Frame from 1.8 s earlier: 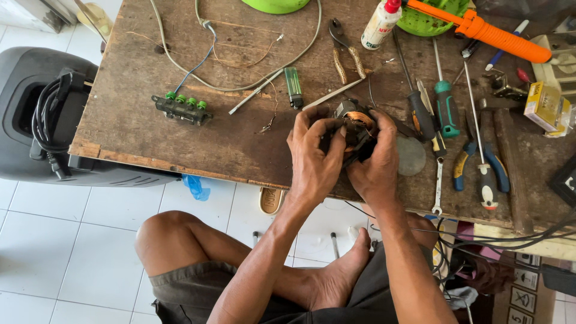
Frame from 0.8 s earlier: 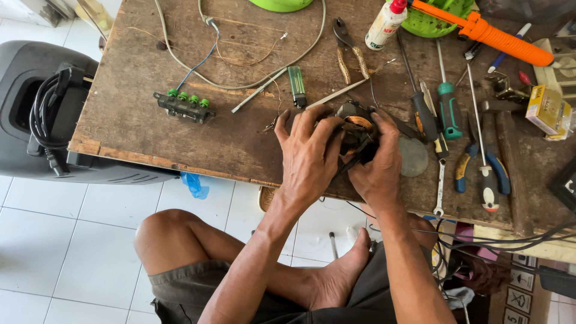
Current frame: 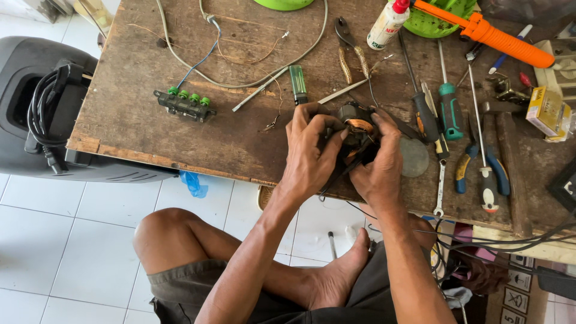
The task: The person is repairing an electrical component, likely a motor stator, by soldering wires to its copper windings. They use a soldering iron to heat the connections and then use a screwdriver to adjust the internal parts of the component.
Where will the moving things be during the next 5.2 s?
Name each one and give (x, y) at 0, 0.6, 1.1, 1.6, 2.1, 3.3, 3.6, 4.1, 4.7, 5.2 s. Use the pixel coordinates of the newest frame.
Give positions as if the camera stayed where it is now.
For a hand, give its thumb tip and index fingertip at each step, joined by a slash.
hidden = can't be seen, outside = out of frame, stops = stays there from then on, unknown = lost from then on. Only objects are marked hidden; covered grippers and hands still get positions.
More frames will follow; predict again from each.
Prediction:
motor stator with copper windings: (357, 131) (358, 129) (357, 132) (356, 134) (356, 128) (355, 130) (347, 133) (344, 133) (350, 127) (346, 123)
left hand: (344, 133)/(338, 127) (346, 142)/(355, 125) (338, 139)/(354, 125) (340, 138)/(353, 130) (358, 144)/(341, 101) (357, 155)/(336, 105) (341, 140)/(333, 106) (347, 142)/(332, 109) (343, 145)/(329, 110) (335, 138)/(324, 108)
right hand: (344, 141)/(376, 116) (351, 145)/(375, 115) (349, 144)/(376, 116) (347, 144)/(373, 115) (351, 142)/(376, 111) (352, 146)/(373, 113) (343, 145)/(363, 120) (342, 148)/(361, 125) (349, 146)/(385, 110) (352, 149)/(378, 113)

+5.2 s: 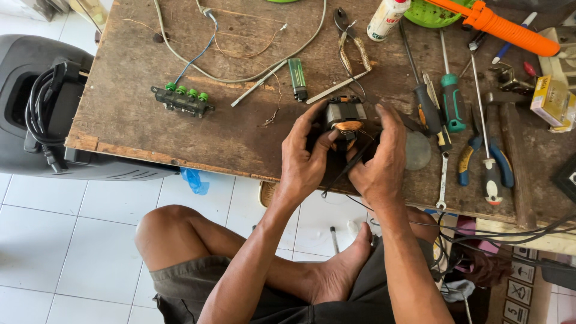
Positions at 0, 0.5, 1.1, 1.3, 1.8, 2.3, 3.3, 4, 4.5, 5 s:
flat metal file: (405, 119) (405, 119) (405, 119) (405, 119) (405, 119) (405, 119) (441, 115) (434, 164) (434, 147) (440, 103)
left hand: (335, 131)/(323, 101) (338, 135)/(325, 103) (339, 139)/(330, 110) (335, 144)/(326, 108) (337, 135)/(324, 105) (339, 137)/(328, 103) (346, 144)/(329, 107) (348, 147)/(332, 105) (347, 143)/(327, 98) (347, 144)/(324, 96)
right hand: (352, 142)/(378, 105) (351, 142)/(375, 105) (378, 140)/(390, 105) (368, 132)/(388, 104) (372, 131)/(372, 124) (371, 129)/(372, 122) (435, 116)/(452, 101) (416, 160)/(430, 162) (410, 157)/(419, 148) (403, 123)/(415, 118)

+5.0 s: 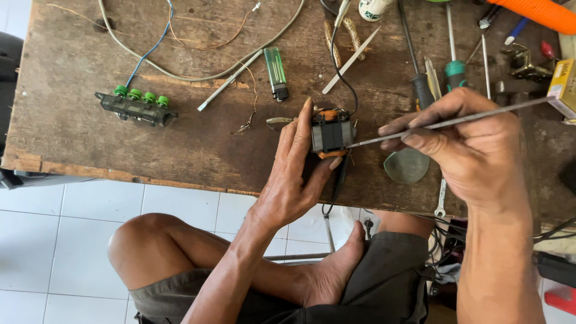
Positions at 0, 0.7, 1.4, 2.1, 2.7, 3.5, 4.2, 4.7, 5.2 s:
motor stator with copper windings: (332, 133) (328, 133) (335, 117) (334, 112) (335, 114) (335, 114) (323, 119) (330, 118) (332, 113)
flat metal file: (452, 121) (408, 130) (360, 86) (360, 86) (360, 86) (360, 86) hidden hidden hidden
left hand: (335, 159)/(306, 102) (334, 160)/(300, 104) (330, 123)/(314, 74) (341, 139)/(307, 87) (351, 150)/(310, 88) (350, 149)/(309, 87) (342, 146)/(308, 88) (351, 149)/(319, 85) (349, 149)/(312, 87)
right hand: (403, 138)/(417, 131) (379, 142)/(417, 109) (360, 125)/(368, 101) (357, 126)/(360, 105) (359, 126)/(362, 107) (363, 124)/(374, 102) (326, 105)/(327, 99) (339, 97)/(348, 98) (349, 109)/(361, 84)

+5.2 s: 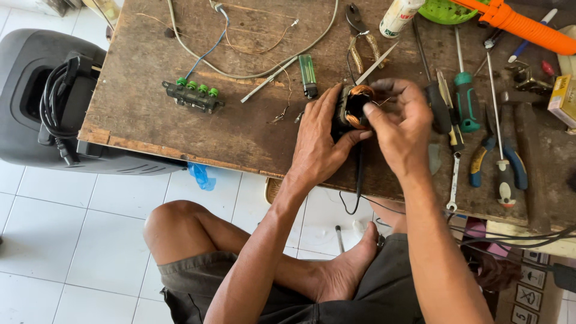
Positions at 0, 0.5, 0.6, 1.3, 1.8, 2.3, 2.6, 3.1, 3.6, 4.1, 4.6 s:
motor stator with copper windings: (356, 107) (352, 100) (351, 100) (353, 103) (344, 94) (347, 97) (356, 104) stops
left hand: (370, 136)/(341, 85) (364, 126)/(333, 83) (364, 126)/(333, 84) (363, 129)/(338, 85) (341, 113)/(323, 82) (359, 125)/(327, 83) (361, 134)/(343, 91) (366, 131)/(338, 87) (364, 132)/(337, 87) (366, 132)/(334, 92) (367, 133)/(334, 92)
right hand: (370, 104)/(381, 85) (373, 108)/(375, 99) (371, 107)/(376, 97) (368, 85)/(372, 85) (380, 105)/(382, 90) (368, 116)/(376, 100) (373, 116)/(380, 110) (380, 96)/(380, 98) (386, 108)/(387, 106) (377, 113)/(378, 109) (379, 113)/(380, 109)

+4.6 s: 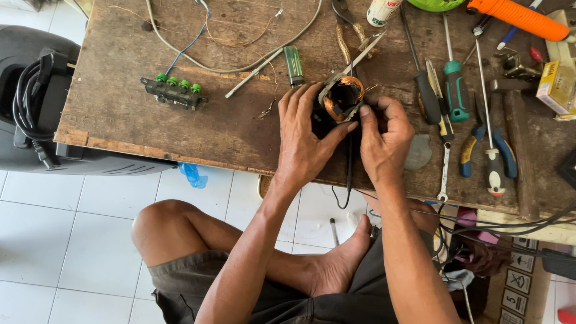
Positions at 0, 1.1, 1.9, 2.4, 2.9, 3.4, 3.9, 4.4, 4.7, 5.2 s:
motor stator with copper windings: (342, 98) (340, 96) (338, 100) (338, 100) (338, 101) (342, 100) (338, 101) (338, 102) (335, 104) (332, 105)
left hand: (356, 126)/(322, 84) (342, 121)/(321, 77) (327, 119)/(319, 79) (325, 122)/(321, 82) (323, 127)/(322, 83) (323, 137)/(324, 80) (321, 130)/(319, 82) (319, 129)/(318, 83) (317, 128)/(317, 86) (321, 125)/(314, 86)
right hand: (368, 105)/(370, 100) (348, 112)/(369, 93) (343, 117)/(366, 90) (341, 120)/(366, 94) (342, 119)/(365, 94) (342, 118)/(365, 95) (340, 121)/(362, 99) (342, 118)/(360, 99) (341, 118)/(358, 102) (346, 121)/(354, 103)

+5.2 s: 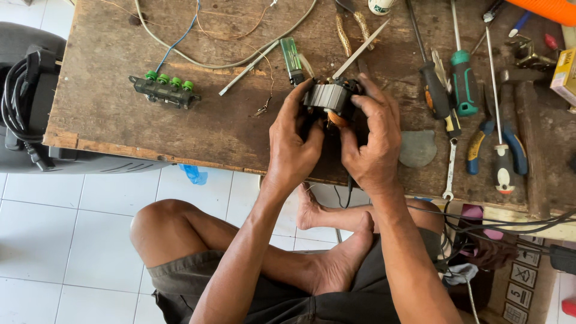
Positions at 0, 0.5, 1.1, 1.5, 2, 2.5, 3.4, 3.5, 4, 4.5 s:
motor stator with copper windings: (329, 101) (353, 102) (351, 112) (337, 94) stops
slim black corded soldering iron: (350, 180) (350, 180) (350, 180) (350, 180) (404, 144) (483, 228) (475, 232) (490, 238) (528, 264) (507, 290)
left hand: (319, 123)/(310, 81) (333, 123)/(324, 92) (319, 122)/(322, 89) (320, 112)/(313, 88) (312, 113)/(307, 108) (308, 113)/(306, 114) (322, 205)/(322, 185) (325, 208)/(325, 185) (356, 243)/(364, 223) (353, 245)/(358, 225)
right hand: (345, 118)/(352, 99) (362, 120)/(374, 84) (349, 112)/(362, 83) (382, 67)/(382, 51) (391, 148)/(405, 129) (462, 228)/(461, 217) (461, 228)/(464, 223) (476, 235)/(480, 225) (510, 265)/(518, 250) (489, 286)/(493, 278)

